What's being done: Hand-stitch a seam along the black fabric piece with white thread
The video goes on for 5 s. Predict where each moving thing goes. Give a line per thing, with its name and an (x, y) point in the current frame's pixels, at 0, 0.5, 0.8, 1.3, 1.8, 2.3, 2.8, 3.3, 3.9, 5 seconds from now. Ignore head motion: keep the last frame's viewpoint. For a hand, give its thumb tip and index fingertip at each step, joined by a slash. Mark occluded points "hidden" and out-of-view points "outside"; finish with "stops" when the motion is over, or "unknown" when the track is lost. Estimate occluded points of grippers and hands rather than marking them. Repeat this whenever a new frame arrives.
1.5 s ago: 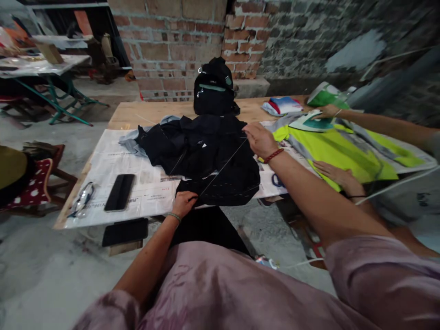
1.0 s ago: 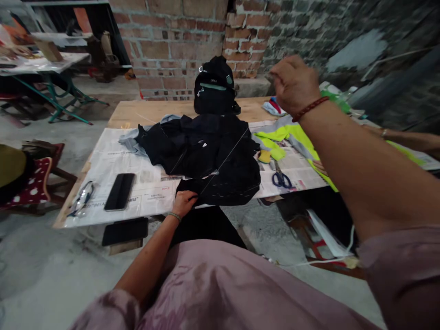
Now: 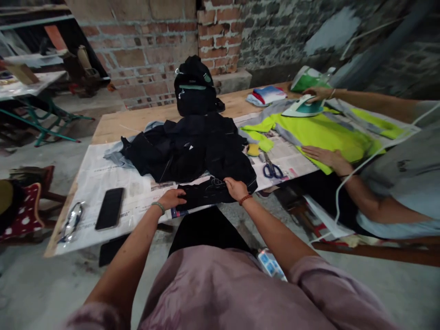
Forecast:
black fabric piece: (212, 191) (211, 192) (212, 192) (214, 192) (214, 193) (209, 198) stops
needle with white thread: (224, 181) (225, 181) (225, 182) (226, 182) (227, 176) (200, 184) (209, 182) (203, 183) (204, 190) (200, 193)
left hand: (186, 201)/(187, 198) (173, 200)/(178, 196) (184, 191)/(187, 188) (198, 200)/(198, 199) (195, 201)/(197, 199) (194, 204)/(196, 195) (192, 201)/(195, 198) (196, 199)/(197, 199) (195, 199)/(197, 191) (195, 200)/(197, 197)
right hand: (226, 182)/(224, 180) (228, 183)/(225, 180) (228, 183)/(225, 181) (228, 183)/(225, 181) (231, 177)/(227, 176) (201, 187)/(197, 188) (210, 183)/(207, 184) (207, 184)/(202, 184) (207, 191)/(204, 192) (204, 192)/(201, 195)

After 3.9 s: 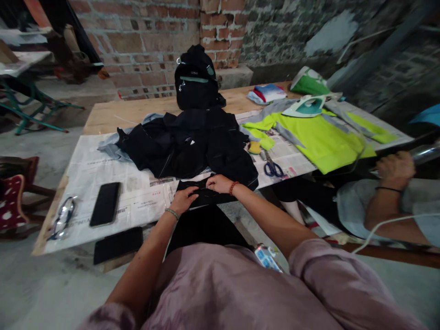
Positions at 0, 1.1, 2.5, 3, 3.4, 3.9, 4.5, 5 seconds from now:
right hand: (209, 187)/(206, 189) (206, 189)/(203, 192) (198, 188)/(199, 191) stops

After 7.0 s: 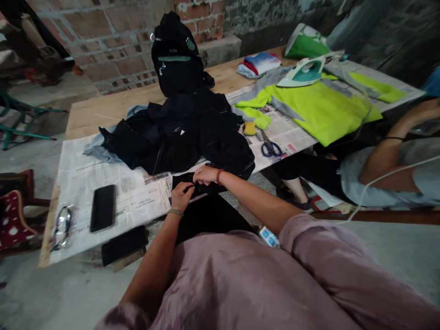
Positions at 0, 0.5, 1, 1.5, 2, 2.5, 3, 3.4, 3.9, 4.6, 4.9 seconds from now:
needle with white thread: (194, 182) (198, 192) (198, 193) (198, 196) (198, 196) (198, 196) (197, 195) stops
left hand: (192, 187)/(194, 185) (194, 191)/(196, 190) (195, 192)/(197, 191) (195, 192)/(196, 191) (191, 190)/(195, 189) (191, 191)/(194, 188) (193, 191)/(194, 190) (194, 190)/(195, 190) (192, 188)/(193, 188) (199, 197)/(196, 182) (195, 191)/(197, 188)
right hand: (197, 178)/(196, 181) (199, 192)/(200, 200) (199, 193)/(198, 196) (200, 197)/(199, 200) (198, 195)/(198, 198) (199, 197)/(198, 198) (198, 194)/(198, 195) (198, 193)/(199, 197) (196, 193)/(197, 195) (198, 190)/(201, 192) (197, 190)/(200, 192)

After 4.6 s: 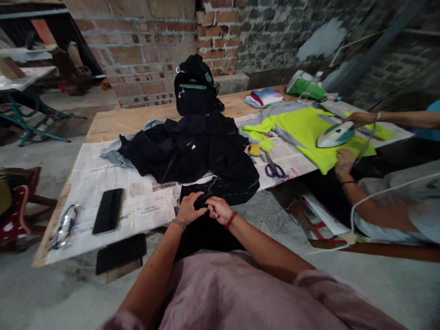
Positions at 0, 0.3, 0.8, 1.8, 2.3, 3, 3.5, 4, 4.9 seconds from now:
needle with white thread: (206, 203) (205, 202) (205, 203) (204, 202) (204, 201) (203, 204) (206, 207) (217, 214) (261, 174)
left hand: (205, 208)/(204, 193) (202, 201)/(204, 199) (202, 204)/(205, 195) (202, 202)/(205, 197) stops
right hand: (206, 201)/(209, 203) (205, 200)/(207, 203) (205, 200)/(208, 204) (206, 200)/(206, 202) (205, 200)/(205, 203) (206, 203)/(206, 204) (207, 206)/(207, 207) (218, 215)/(217, 218) (265, 174)/(266, 180)

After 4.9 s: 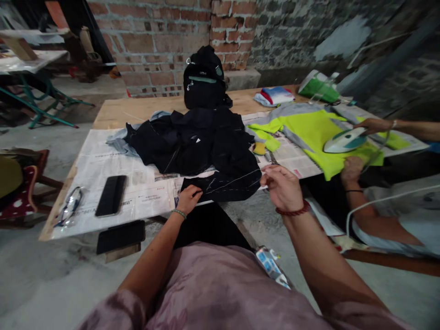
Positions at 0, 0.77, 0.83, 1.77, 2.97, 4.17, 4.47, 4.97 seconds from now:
needle with white thread: (263, 170) (215, 197) (213, 199) (230, 151) (226, 174) stops
left hand: (202, 192)/(203, 192) (202, 193)/(203, 192) (202, 193)/(203, 192) (201, 193)/(203, 193) (191, 187)/(192, 184) (199, 195)/(199, 193) (194, 193)/(197, 188) (198, 195)/(199, 186)
right hand: (267, 170)/(267, 176) (219, 198)/(218, 195) (211, 204)/(210, 202) (234, 158)/(227, 158) (228, 176)/(224, 175) stops

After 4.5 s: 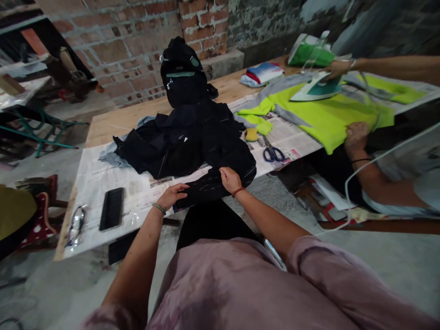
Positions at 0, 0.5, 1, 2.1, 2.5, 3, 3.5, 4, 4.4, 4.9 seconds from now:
needle with white thread: (219, 171) (219, 171) (219, 170) (197, 201) (197, 200) (196, 201) (194, 201) (194, 200) (195, 204) (194, 200)
left hand: (188, 195)/(191, 189) (192, 196)/(193, 186) (192, 195)/(193, 195) (192, 197)/(193, 194) (192, 198)/(194, 196) stops
right hand: (222, 172)/(218, 171) (221, 172)/(218, 172) (221, 171)/(218, 171) (199, 202)/(196, 204) (198, 202)/(196, 204) (196, 203)/(196, 205) (194, 201)/(195, 204) (194, 199)/(195, 202) (194, 205)/(196, 207) (195, 200)/(195, 202)

